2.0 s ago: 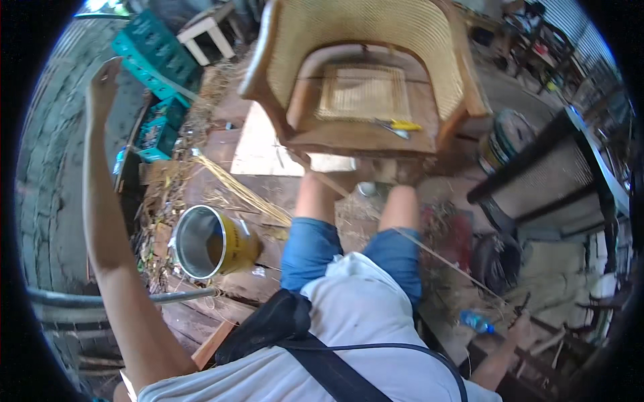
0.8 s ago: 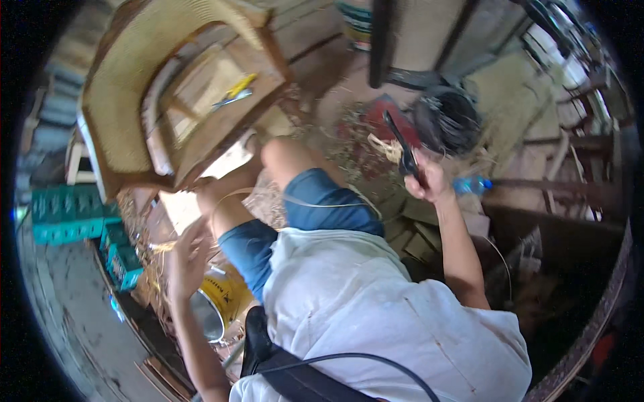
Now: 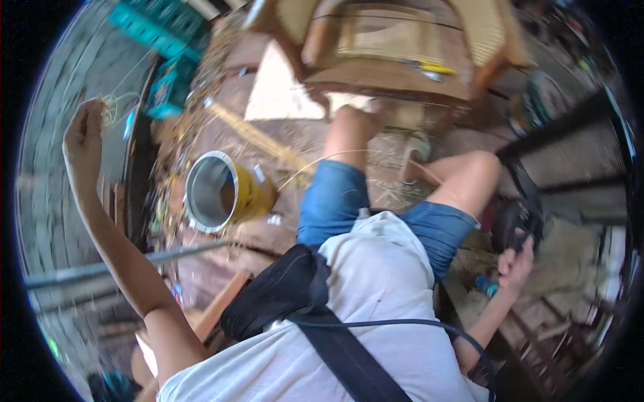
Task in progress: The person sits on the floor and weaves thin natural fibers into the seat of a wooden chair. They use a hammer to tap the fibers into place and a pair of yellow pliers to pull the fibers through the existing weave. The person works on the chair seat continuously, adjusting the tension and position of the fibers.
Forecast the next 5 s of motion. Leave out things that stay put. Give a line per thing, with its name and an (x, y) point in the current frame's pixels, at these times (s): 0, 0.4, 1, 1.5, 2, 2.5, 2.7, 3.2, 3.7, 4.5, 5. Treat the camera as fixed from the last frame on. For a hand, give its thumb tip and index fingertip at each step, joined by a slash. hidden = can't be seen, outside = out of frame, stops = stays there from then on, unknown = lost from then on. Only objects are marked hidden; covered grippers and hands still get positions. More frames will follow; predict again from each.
black spokeshave: (518, 237) (507, 171) (481, 173) (476, 189) (418, 129) (281, 152) (282, 153) (284, 146) (281, 161) (282, 159) (417, 133)
tied bundle of yellow rattan strips: (260, 140) (260, 140) (274, 138) (282, 147) (248, 119) (233, 127) (230, 127) (230, 132) (225, 129) (236, 132) (255, 119)
long thin rattan strip: (367, 152) (350, 161) (380, 207) (380, 233) (353, 170) hidden hidden hidden hidden hidden (335, 150)
left hand: (105, 113)/(108, 109) (181, 302)/(179, 305) (327, 173)/(325, 180) (340, 195)/(341, 203) (282, 145)/(286, 144) (269, 138)/(272, 137) (268, 137)/(272, 135) (269, 143)/(272, 142) (267, 137)/(271, 140) (268, 140)/(272, 139) (280, 122)/(283, 121)
right hand: (532, 239)/(516, 231) (514, 168)/(498, 159) (488, 170)/(475, 166) (485, 177)/(473, 175) (424, 123)/(406, 127) (282, 136)/(279, 149) (285, 139)/(279, 150) (288, 133)/(283, 146) (281, 147)/(281, 159) (289, 144)/(283, 156) (425, 117)/(406, 128)

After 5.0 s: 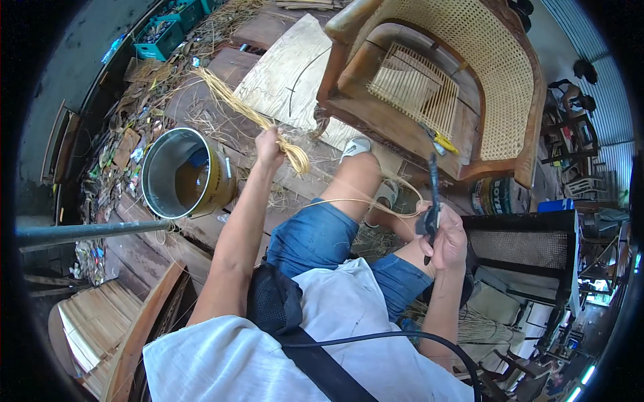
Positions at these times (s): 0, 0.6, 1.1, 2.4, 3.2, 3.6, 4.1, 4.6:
black spokeshave: (431, 217) (371, 209) (356, 217) hidden (492, 304) (503, 304) (506, 316) (513, 319)
tied bundle of yellow rattan strips: (252, 115) (231, 116) (231, 120) (253, 114) stops
long thin rattan strip: (347, 200) (323, 204) (312, 204) hidden hidden hidden hidden hidden
long thin rattan strip: (372, 194) (310, 251) (321, 253) (441, 264) (466, 289) (472, 298) (452, 300) (462, 290)
left hand: (273, 127)/(277, 127) (254, 133)/(259, 133) (252, 134)/(257, 136) (538, 289)/(531, 291) (467, 276)/(465, 276) (473, 293)/(476, 288) (460, 275)/(455, 275) (441, 250)/(434, 249)
right hand: (445, 209)/(421, 207) (393, 194)/(362, 202) (377, 200)/(346, 209) (539, 339)/(537, 328) (501, 307)/(491, 298) (515, 310)/(506, 298) (519, 320)/(513, 306) (524, 323)/(518, 310)

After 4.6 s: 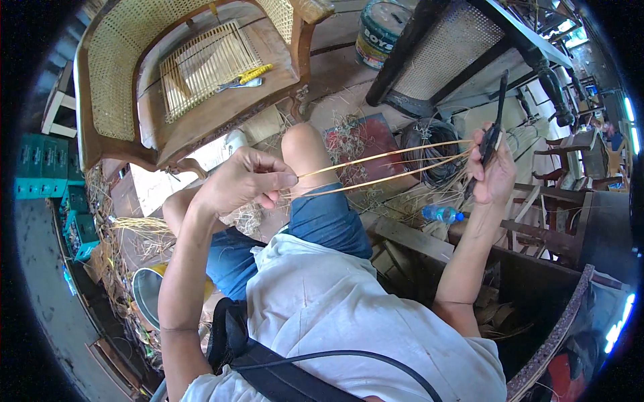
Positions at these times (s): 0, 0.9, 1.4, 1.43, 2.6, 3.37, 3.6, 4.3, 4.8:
black spokeshave: (490, 141) (500, 138) (449, 139) (442, 154) (332, 191) (345, 180) (356, 169) (329, 168) (373, 143)
long thin rattan strip: (367, 183) (386, 163) (343, 140) (344, 136) (343, 186) (332, 204) (325, 210) (327, 183) (336, 184)
left hand: (292, 178)/(292, 181) (343, 180)/(342, 182) (325, 170)/(331, 165) (325, 165)/(331, 159) (327, 209)/(323, 207) (313, 225)/(310, 230) (288, 253)/(287, 256) (321, 191)/(316, 196) (286, 236)/(281, 239)
right hand: (508, 134)/(485, 125) (516, 134)/(499, 127) (458, 132)/(447, 137) (448, 143)/(438, 149) (340, 192)/(336, 208) (349, 176)/(343, 202) (363, 163)/(359, 189) (341, 166)/(334, 188) (386, 133)/(372, 153)

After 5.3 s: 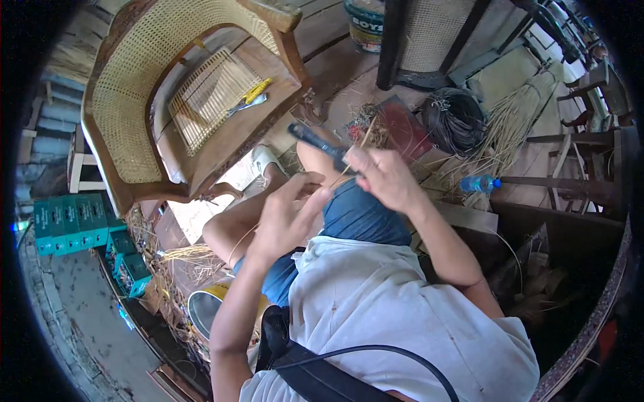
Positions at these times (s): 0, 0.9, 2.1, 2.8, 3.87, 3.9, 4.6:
black spokeshave: (342, 161) (367, 144) (336, 174) (367, 159) (377, 142) (388, 132) (352, 157)
long thin rattan strip: (336, 181) (345, 188) (338, 186) (349, 200) (356, 181) (359, 180) (356, 170)
left hand: (323, 204)/(312, 187) (308, 221)/(298, 201) (336, 197)/(331, 200) (320, 244)/(317, 246) (329, 221)/(325, 225) (321, 231)/(318, 235) (354, 178)/(345, 191)
right hand: (356, 149)/(352, 168) (379, 136)/(374, 159) (347, 169)/(353, 184) (383, 144)/(378, 169) (388, 135)/(385, 158) (397, 127)/(391, 150) (364, 152)/(364, 168)

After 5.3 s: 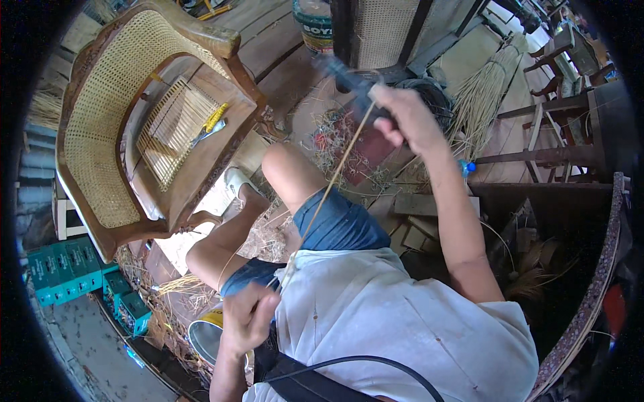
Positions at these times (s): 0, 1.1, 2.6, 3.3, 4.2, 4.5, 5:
black spokeshave: (366, 97) (355, 101) (313, 156) (366, 91) (393, 78) (384, 115) (429, 174)
long thin rattan strip: (329, 188) (315, 193) (332, 143) (329, 183) (276, 241) (279, 109) (324, 79)
left hand: (275, 293)/(274, 297) (273, 286)/(266, 281) (318, 178)/(317, 191) (288, 271)/(287, 266) (264, 256)/(264, 263) (273, 163)/(280, 165) (321, 101)/(319, 103)
right hand: (381, 84)/(371, 110) (366, 92)/(365, 120) (321, 154)/(328, 168) (375, 83)/(368, 108) (407, 69)/(402, 93) (397, 101)/(383, 121) (437, 165)/(421, 174)

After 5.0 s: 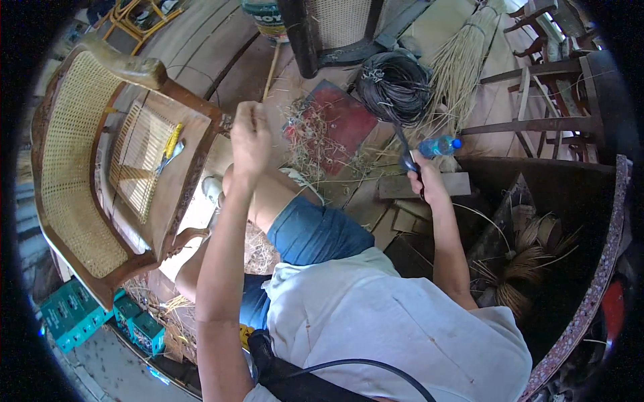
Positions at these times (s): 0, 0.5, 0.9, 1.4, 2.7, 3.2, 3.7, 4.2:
black spokeshave: (409, 161) (361, 170) (329, 178) (307, 188) (433, 77) (365, 124) (455, 87) (356, 185)
long thin rattan strip: (269, 82) (302, 112) (328, 134) (296, 138) (221, 150) (238, 157) (254, 165) (210, 218)
left hand: (269, 109)/(269, 109) (297, 133)/(302, 134) (315, 154)/(322, 156) (288, 160)/(297, 161) (145, 241)/(139, 224) (224, 228)/(213, 222) (114, 282)/(121, 274) (298, 207)/(294, 196)
right hand: (416, 150)/(399, 162) (372, 155)/(355, 175) (339, 173)/(338, 170) (319, 178)/(317, 168) (446, 66)/(431, 66) (372, 102)/(348, 108) (465, 78)/(451, 82) (363, 159)/(339, 178)

